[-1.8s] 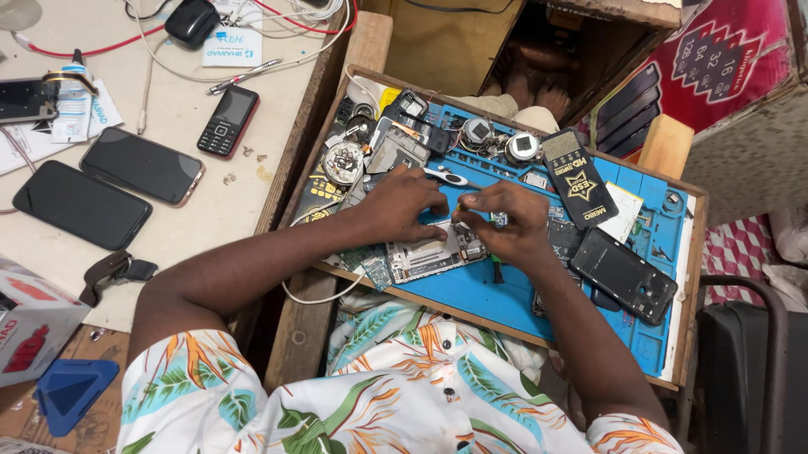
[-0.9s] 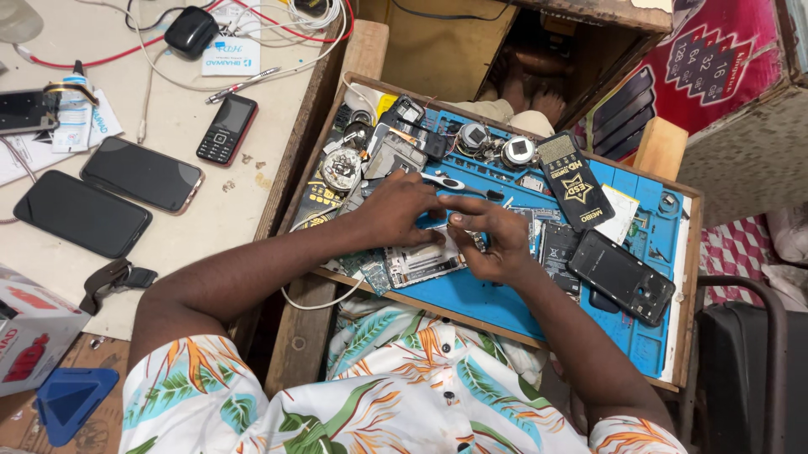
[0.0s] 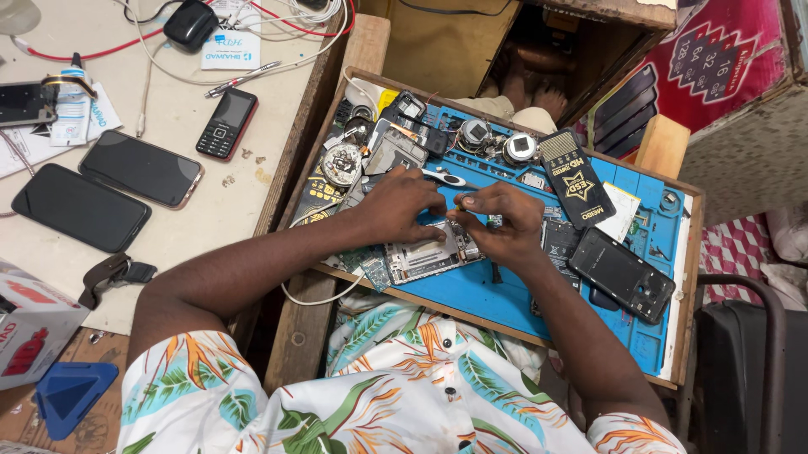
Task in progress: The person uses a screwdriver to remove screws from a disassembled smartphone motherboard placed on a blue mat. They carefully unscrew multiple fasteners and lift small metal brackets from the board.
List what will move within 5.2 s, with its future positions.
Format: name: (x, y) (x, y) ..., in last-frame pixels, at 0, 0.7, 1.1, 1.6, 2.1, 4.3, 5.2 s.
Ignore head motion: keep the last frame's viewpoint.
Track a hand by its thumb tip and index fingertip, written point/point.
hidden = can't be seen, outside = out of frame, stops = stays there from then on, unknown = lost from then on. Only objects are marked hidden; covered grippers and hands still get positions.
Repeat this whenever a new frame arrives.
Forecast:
yellow and black screwdriver: (462, 206) (469, 204) (469, 206) (475, 207) (470, 205) hidden (477, 233)
right hand: (449, 218)/(465, 207) (451, 215)/(477, 199) (461, 218)/(479, 199) (462, 216)/(487, 199) (467, 215)/(486, 189) (554, 217)/(583, 218) (505, 231)/(552, 213)

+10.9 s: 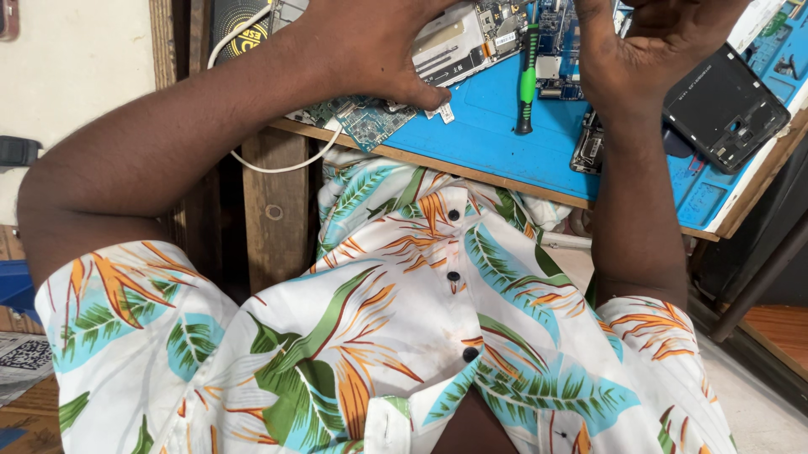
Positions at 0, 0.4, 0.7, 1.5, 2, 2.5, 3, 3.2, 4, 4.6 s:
disassembled smartphone with motherboard: hidden (454, 44) (453, 49) (460, 60) (462, 56) (457, 40) (454, 38) (454, 29) (453, 25) (455, 21)

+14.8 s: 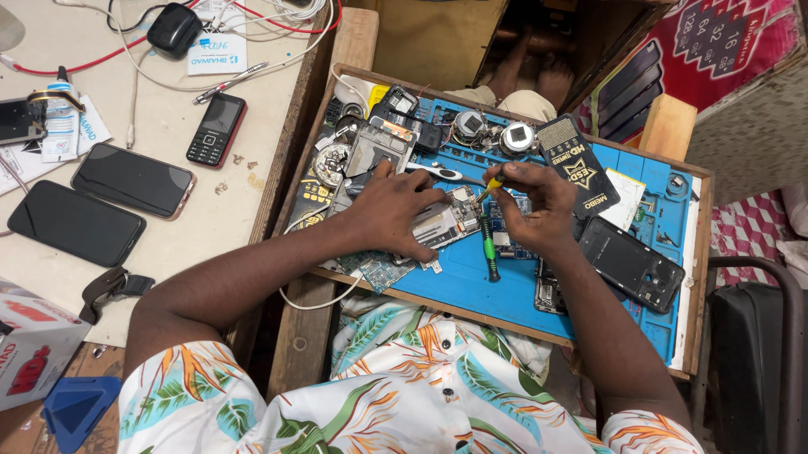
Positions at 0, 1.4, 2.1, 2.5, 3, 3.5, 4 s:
yellow and black screwdriver: (492, 185) (488, 186) (496, 190) (503, 183) (509, 185) (509, 194) (504, 199)
green and black screwdriver: (489, 246) (489, 246) (489, 246) (489, 246) (489, 246) (475, 247) (478, 263)
right hand: (493, 193)/(506, 170) (489, 194)/(502, 172) (492, 195)/(509, 169) (489, 194)/(516, 169) (502, 192)/(531, 170) (499, 198)/(520, 181) (495, 204)/(512, 186)

